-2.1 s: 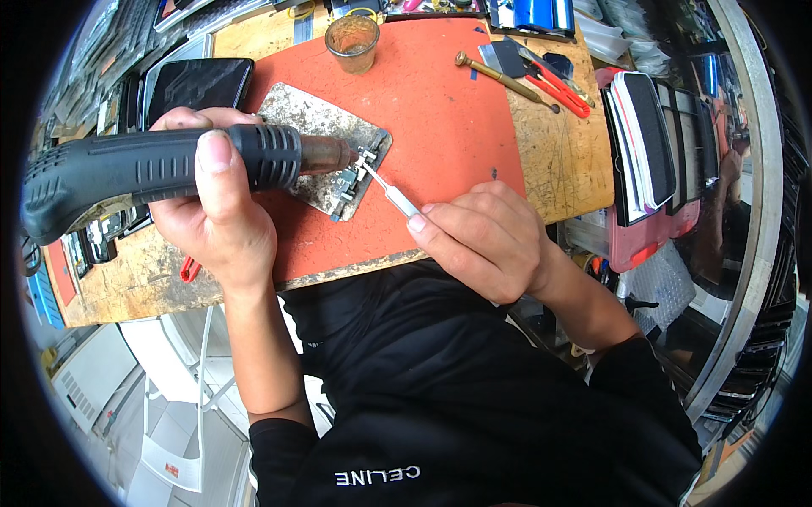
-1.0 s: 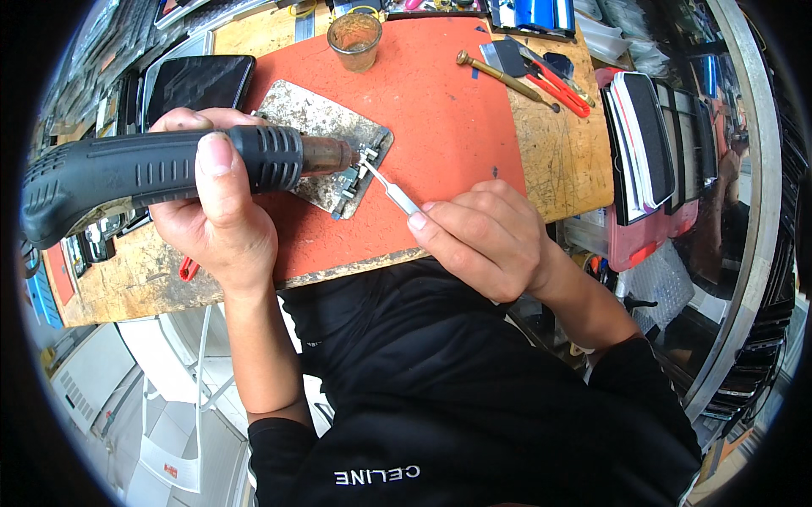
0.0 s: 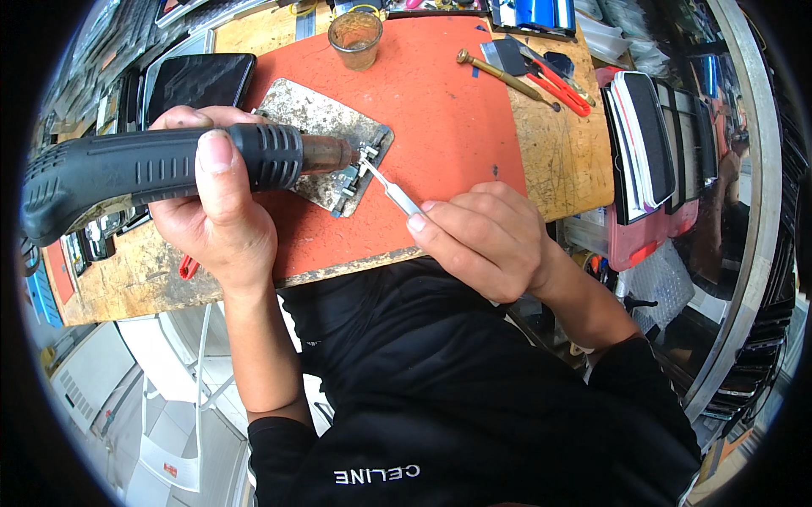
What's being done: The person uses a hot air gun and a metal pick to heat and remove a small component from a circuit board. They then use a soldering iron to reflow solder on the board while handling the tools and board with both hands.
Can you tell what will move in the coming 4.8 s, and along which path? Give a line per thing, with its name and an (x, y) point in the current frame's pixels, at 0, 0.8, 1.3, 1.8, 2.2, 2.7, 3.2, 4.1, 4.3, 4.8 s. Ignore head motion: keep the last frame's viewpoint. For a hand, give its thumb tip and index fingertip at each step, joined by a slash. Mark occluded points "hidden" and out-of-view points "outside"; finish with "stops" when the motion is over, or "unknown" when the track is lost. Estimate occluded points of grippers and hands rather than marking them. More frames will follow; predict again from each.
metal tweezers (pick): (410, 208) (411, 207) (410, 207) (410, 206) (410, 206) (410, 207) (469, 251) (473, 205) (472, 205) (466, 210)

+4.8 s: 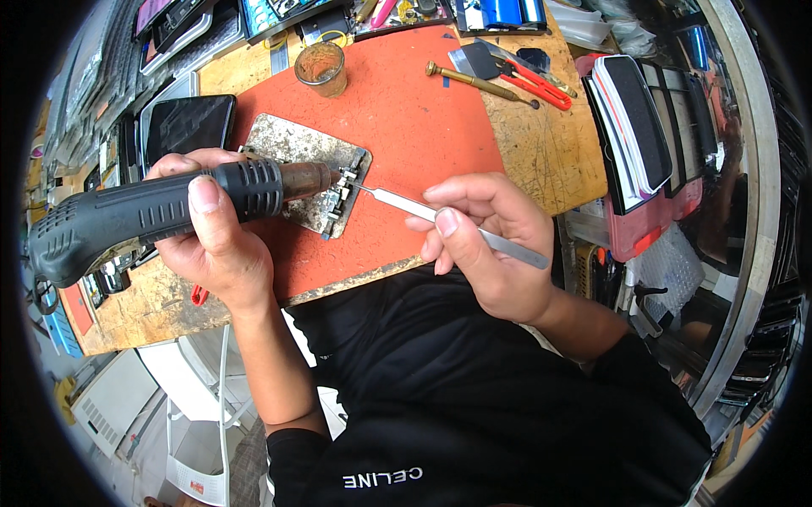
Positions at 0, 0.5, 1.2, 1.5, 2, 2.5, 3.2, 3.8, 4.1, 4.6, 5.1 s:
metal tweezers (pick): (449, 221) (451, 218) (416, 228) (404, 233) (400, 233) (398, 231) (405, 235) (406, 233) stops
right hand: (442, 215)/(427, 183) (442, 208)/(426, 181) (430, 254)/(427, 232) (420, 255)/(416, 245) (416, 257)/(412, 246) (418, 263)/(411, 247) (427, 260)/(417, 247) (426, 257)/(415, 244) stops

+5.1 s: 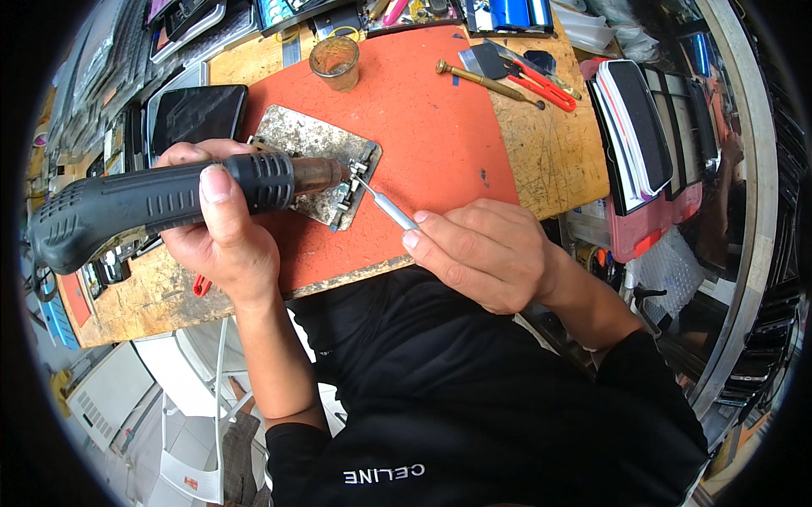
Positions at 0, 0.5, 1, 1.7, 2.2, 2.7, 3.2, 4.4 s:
metal tweezers (pick): (407, 223) (408, 222) (415, 227) (417, 224) (470, 196) (464, 192) (460, 191) (410, 222)
right hand: (428, 254)/(416, 238) (435, 251)/(419, 236) (438, 251)/(427, 238) (437, 243)/(428, 236) (479, 182)/(447, 177) (466, 176)/(433, 174) (456, 180)/(428, 175) (425, 252)/(420, 234)

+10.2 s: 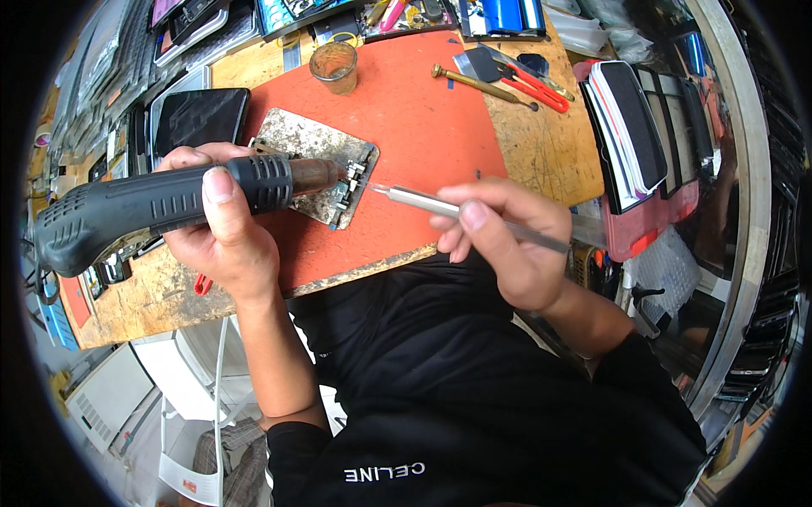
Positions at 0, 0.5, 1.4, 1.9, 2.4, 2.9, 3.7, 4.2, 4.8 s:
metal tweezers (pick): (467, 215) (460, 191) (459, 187) (458, 190) (457, 189) (459, 192) (457, 212) (458, 205) (457, 197)
right hand: (460, 215)/(438, 195) (462, 177)/(429, 174) (457, 177)/(426, 172) (454, 183)/(426, 175) (454, 181)/(425, 173) (454, 184)/(425, 176) (443, 216)/(423, 194) (449, 203)/(431, 186) (452, 193)/(424, 180)

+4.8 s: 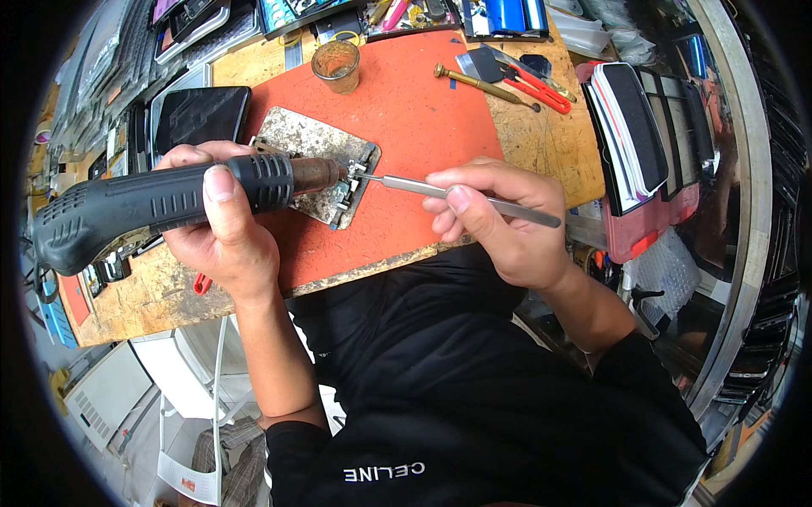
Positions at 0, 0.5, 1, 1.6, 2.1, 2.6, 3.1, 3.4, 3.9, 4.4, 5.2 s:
black hot air gun: (181, 196) (180, 197) (179, 198) (177, 198) (175, 199) (177, 197) (170, 204) (165, 206) (171, 203) (179, 201) (180, 201)
metal tweezers (pick): (459, 198) (456, 211) (414, 205) (405, 223) (404, 221) (462, 180) (472, 175) (482, 162) (509, 164) (452, 229) (404, 227)
small silver component: (359, 167) (359, 167) (359, 167) (359, 167) (359, 167) (357, 167) (365, 154) (373, 140) (394, 120) stops
right hand: (454, 193)/(426, 180) (444, 217)/(424, 195) (440, 225)/(423, 209) (427, 250)/(416, 237) (427, 248)/(416, 230) (462, 167)/(428, 168) (479, 163)/(444, 157) (496, 148)/(461, 145) (487, 162)/(482, 132) (439, 229)/(423, 207) (426, 247)/(408, 225)

